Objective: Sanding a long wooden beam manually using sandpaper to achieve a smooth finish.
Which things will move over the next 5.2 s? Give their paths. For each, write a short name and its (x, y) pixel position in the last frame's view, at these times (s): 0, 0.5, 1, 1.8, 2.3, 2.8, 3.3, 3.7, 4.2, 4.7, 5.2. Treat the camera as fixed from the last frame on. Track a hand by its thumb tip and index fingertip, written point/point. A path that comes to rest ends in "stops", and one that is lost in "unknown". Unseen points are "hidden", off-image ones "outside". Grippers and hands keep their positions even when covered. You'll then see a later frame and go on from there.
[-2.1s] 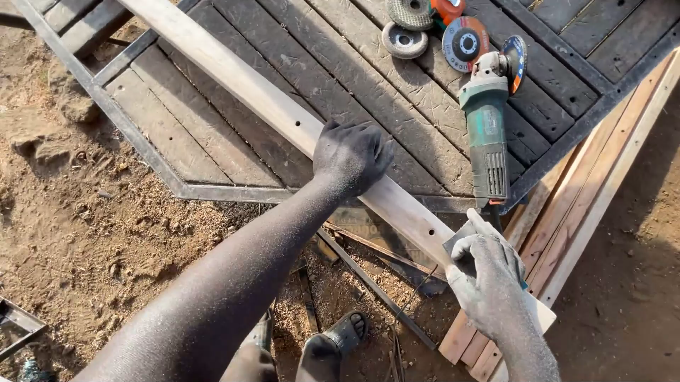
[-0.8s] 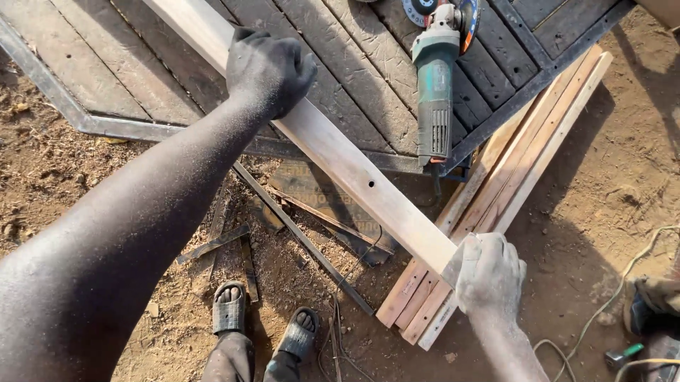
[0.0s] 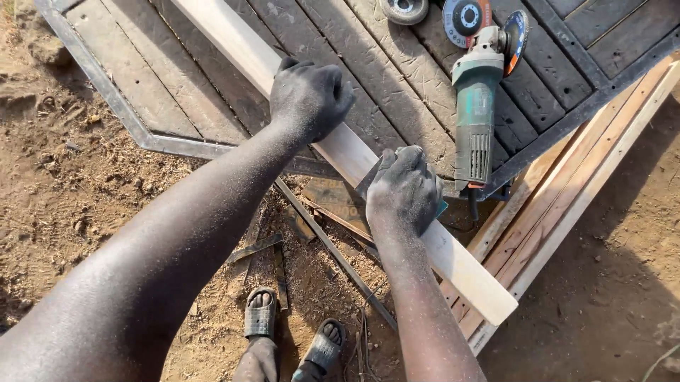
long pale wooden beam: (338, 143) (317, 122) (317, 124) (316, 121) (238, 43) (254, 53) (251, 50) (246, 45) (245, 44) (241, 41) (250, 44)
dark sandpaper sheet: (377, 180) (371, 170) (424, 225) (354, 153) (338, 138) (390, 182) (426, 235) (271, 78) (274, 55) (391, 192) (480, 244)
left hand: (348, 81)/(335, 101) (325, 62)/(306, 78) (325, 65)/(309, 79) (319, 64)/(310, 76) (321, 68)/(309, 76) outside/(233, 6) outside outside (233, 2)/outside outside outside
right hand: (390, 151)/(402, 160) (396, 134)/(383, 159) (445, 194)/(458, 184) (357, 120)/(374, 125) (351, 108)/(367, 114) (409, 137)/(417, 156) (443, 203)/(450, 221) (278, 46)/(293, 52) (294, 19)/(309, 25) (418, 159)/(418, 180) (508, 226)/(502, 246)

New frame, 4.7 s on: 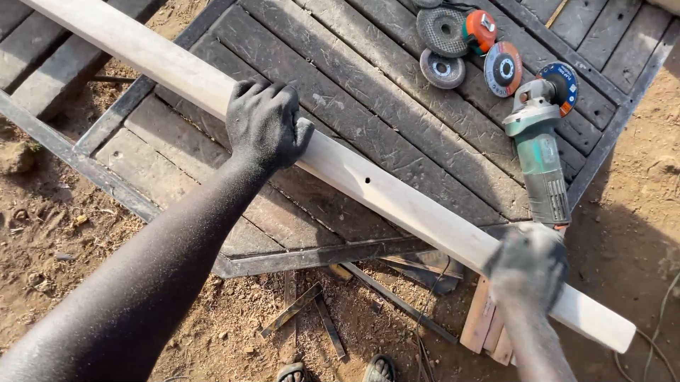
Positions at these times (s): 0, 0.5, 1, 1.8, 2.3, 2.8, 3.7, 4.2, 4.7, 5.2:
long pale wooden beam: (324, 157) (323, 152) (326, 158) (395, 187) (379, 186) (439, 226) (419, 214) (421, 214) (415, 210) (414, 208)
dark sandpaper sheet: (501, 260) (589, 282) (461, 215) (601, 297) (599, 304) outside (640, 351) (628, 350) (612, 370) (646, 342)
left hand: (302, 119)/(291, 113) (296, 113)/(288, 115) (279, 111)/(270, 110) (466, 179)/(451, 190) (450, 171)/(438, 193) (441, 173)/(435, 190) (491, 200)/(475, 212) (492, 203)/(478, 212) (488, 201)/(471, 200) (494, 201)/(475, 203)
right hand: (530, 229)/(520, 240) (622, 266)/(606, 277) (480, 189)/(485, 200) (607, 280)/(624, 274) (608, 291)/(626, 291) outside (637, 332)/(650, 334) (630, 328)/(641, 339) (627, 345)/(629, 357) (641, 320)/(660, 329)

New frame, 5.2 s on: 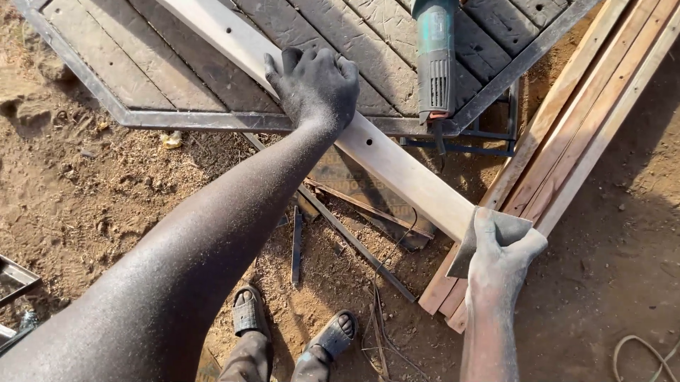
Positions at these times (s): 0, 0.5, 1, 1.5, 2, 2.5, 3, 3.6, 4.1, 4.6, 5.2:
long pale wooden beam: (250, 51) (247, 52) (245, 51) (251, 55) (262, 57) (260, 46) (217, 20) (237, 34) stops
dark sandpaper sheet: (491, 239) (495, 236) (453, 195) (460, 203) (445, 197) (404, 149) (360, 132) (350, 126) (356, 135) (359, 134) (265, 49)
left hand: (344, 62)/(337, 72) (336, 62)/(334, 74) (337, 61)/(333, 71) (338, 62)/(333, 71) (342, 61)/(338, 71) (338, 61)/(334, 66) outside (346, 131)/(324, 138) (334, 137)/(339, 162) (388, 191)/(355, 141) (286, 96)/(263, 57)
right hand: (486, 211)/(513, 230) (466, 232)/(517, 225) (419, 202)/(464, 170) (430, 210)/(477, 171) (419, 206)/(460, 172) (383, 160)/(428, 130) (360, 100)/(383, 110) (361, 97)/(375, 98) (380, 219)/(356, 152) (386, 172)/(353, 138) (296, 69)/(260, 51)

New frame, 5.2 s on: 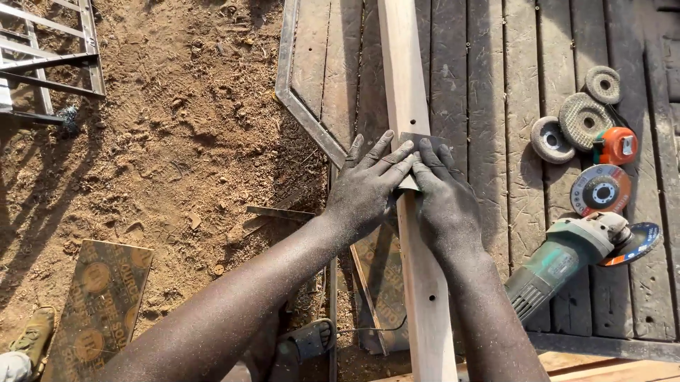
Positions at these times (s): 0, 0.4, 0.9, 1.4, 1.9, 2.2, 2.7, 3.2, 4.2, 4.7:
dark sandpaper sheet: (421, 154) (441, 329) (428, 268) (411, 175) (402, 60) (410, 146) (413, 158) (408, 72) (437, 278) (437, 265)
left hand: (400, 191)/(414, 157) (416, 354)/(426, 333) (407, 320)/(416, 270) (375, 216)/(396, 180) (396, 107)/(399, 60) (395, 177)/(401, 171) (398, 203)/(403, 166) (397, 104)/(404, 73) (427, 333)/(425, 289) (420, 326)/(424, 280)
right hand: (427, 187)/(416, 153) (429, 345)/(433, 337) (409, 320)/(419, 267) (405, 209)/(399, 166) (396, 100)/(398, 47) (393, 154)/(400, 133) (382, 199)/(408, 159) (409, 111)/(402, 64) (432, 317)/(425, 277) (430, 312)/(426, 265)

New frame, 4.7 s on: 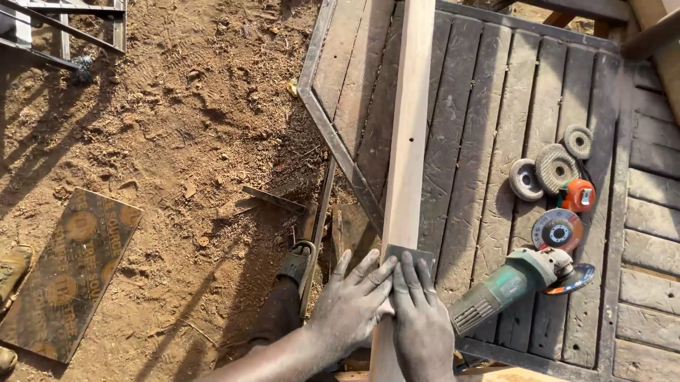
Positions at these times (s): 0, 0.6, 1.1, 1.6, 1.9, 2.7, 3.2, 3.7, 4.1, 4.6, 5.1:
dark sandpaper sheet: (407, 265) (409, 226) outside outside (429, 49) (423, 106) outside (428, 14) (421, 161) (420, 142) outside
left hand: (383, 314)/(394, 276) (387, 267)/(396, 235) (420, 20)/outside outside (418, 76)/(420, 62) (399, 144)/(414, 106) outside (413, 45)/(416, 29) (398, 205)/(411, 164) (416, 76)/(403, 65) (421, 46)/(408, 41)
right hand: (394, 304)/(398, 263) (404, 256)/(399, 220) (433, 14)/outside outside (430, 81)/(424, 44) (434, 140)/(415, 96) outside (421, 51)/(421, 14) (400, 201)/(412, 160) (418, 168)/(430, 128) outside

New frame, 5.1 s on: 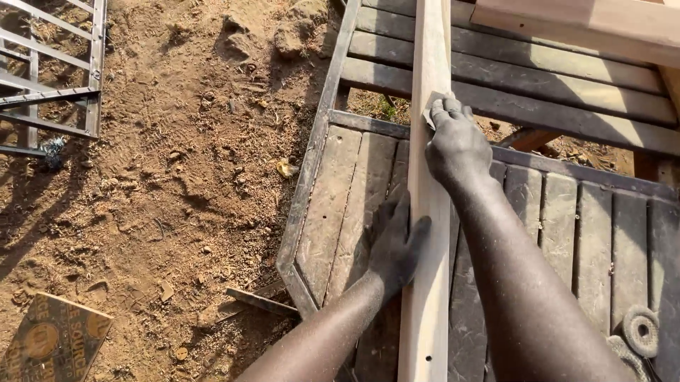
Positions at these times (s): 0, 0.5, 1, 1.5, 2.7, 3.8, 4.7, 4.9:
dark sandpaper sheet: (441, 108) (443, 78) (436, 101) (440, 99) (427, 107) (435, 69) (443, 62) (455, 151)
left hand: (430, 222)/(412, 197) (429, 218)/(414, 182) (442, 232)/(421, 190) (437, 223)/(420, 184) (433, 221)/(416, 181) (432, 219)/(417, 180) (436, 223)/(416, 181) (438, 224)/(415, 179)
right hand: (442, 140)/(434, 104) (449, 100)/(441, 67) (449, 139)/(427, 91) (443, 127)/(430, 87) (431, 138)/(415, 100) (435, 99)/(425, 57) (456, 94)/(439, 58) (468, 187)/(444, 138)

